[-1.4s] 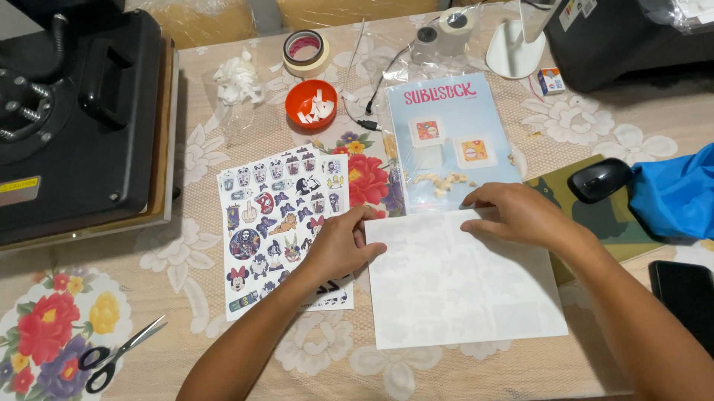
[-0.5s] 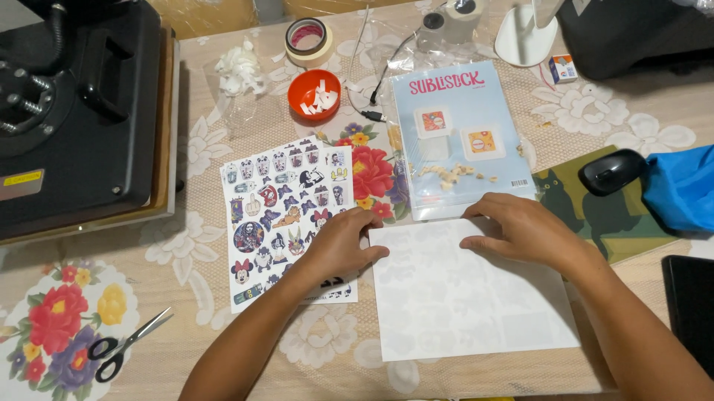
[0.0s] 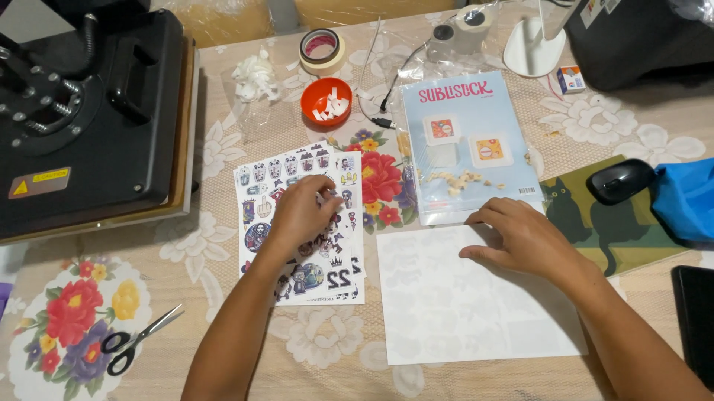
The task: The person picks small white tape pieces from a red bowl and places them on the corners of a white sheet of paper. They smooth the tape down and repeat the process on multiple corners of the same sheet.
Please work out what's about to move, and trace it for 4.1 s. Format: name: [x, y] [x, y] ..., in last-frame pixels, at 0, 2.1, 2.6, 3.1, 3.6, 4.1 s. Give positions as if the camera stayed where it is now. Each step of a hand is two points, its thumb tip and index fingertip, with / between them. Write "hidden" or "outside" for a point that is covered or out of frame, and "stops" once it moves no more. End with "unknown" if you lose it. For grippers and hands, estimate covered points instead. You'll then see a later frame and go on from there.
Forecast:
small white tape piece: hidden hidden hidden hidden [386, 209] [445, 209]
left hand: [336, 204]/[333, 190] [332, 102]/[330, 98] [326, 96]/[327, 82] [342, 90]/[345, 79] [415, 192]/[426, 168] [429, 200]/[410, 171]

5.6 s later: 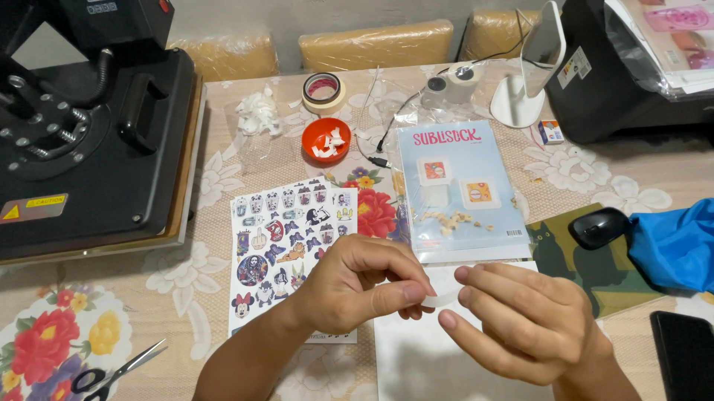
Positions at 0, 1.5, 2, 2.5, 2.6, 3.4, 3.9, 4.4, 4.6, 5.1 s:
small white tape piece: [442, 299] [427, 294] [435, 282] [520, 250] [520, 254] [556, 264] [486, 290] [461, 283] [459, 277] [477, 271]
white tape backing strip: hidden hidden hidden [302, 186] [310, 125] hidden hidden hidden hidden hidden
left hand: [421, 292]/[431, 294] [422, 291]/[421, 296] [426, 281]/[432, 284] [324, 166]/[329, 179] [300, 134]/[306, 140] [378, 164]/[372, 172] [414, 335]/[410, 264] [413, 331]/[408, 262] [412, 329]/[410, 261] [414, 308]/[414, 271]
right hand: [462, 308]/[448, 315] [459, 293]/[439, 290] [445, 284]/[439, 276] [545, 232]/[527, 229] [539, 239]/[514, 236] [568, 253]/[529, 262] [491, 272]/[496, 265] [467, 267]/[490, 263] [468, 262]/[495, 269] [490, 254]/[513, 269]

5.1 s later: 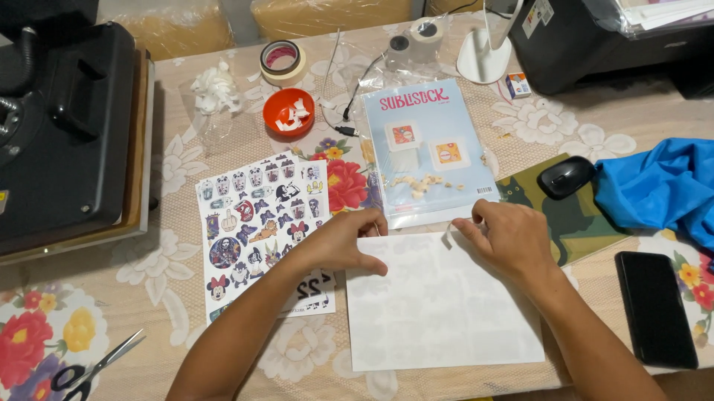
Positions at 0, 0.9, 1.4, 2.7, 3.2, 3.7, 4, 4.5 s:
white sheet of paper: [443, 297] [445, 278] [437, 280] [438, 279] [435, 278] [433, 278] [434, 280] [431, 284]
small white tape piece: [450, 233] [417, 187] [404, 210] [393, 221] [385, 221] [385, 223] [388, 221] [384, 227]
left hand: [384, 274]/[383, 238] [388, 245]/[390, 250] [385, 239]/[387, 251] [380, 237]/[390, 219] [373, 226]/[379, 209] [372, 226]/[377, 210] [372, 229]/[375, 212] [377, 230]/[375, 213]
right hand: [457, 215]/[482, 227] [419, 185]/[419, 179] [404, 203]/[397, 203] [404, 230]/[391, 205] [399, 240]/[385, 223] [399, 256]/[381, 239] [399, 226]/[386, 203] [387, 233]/[375, 215]

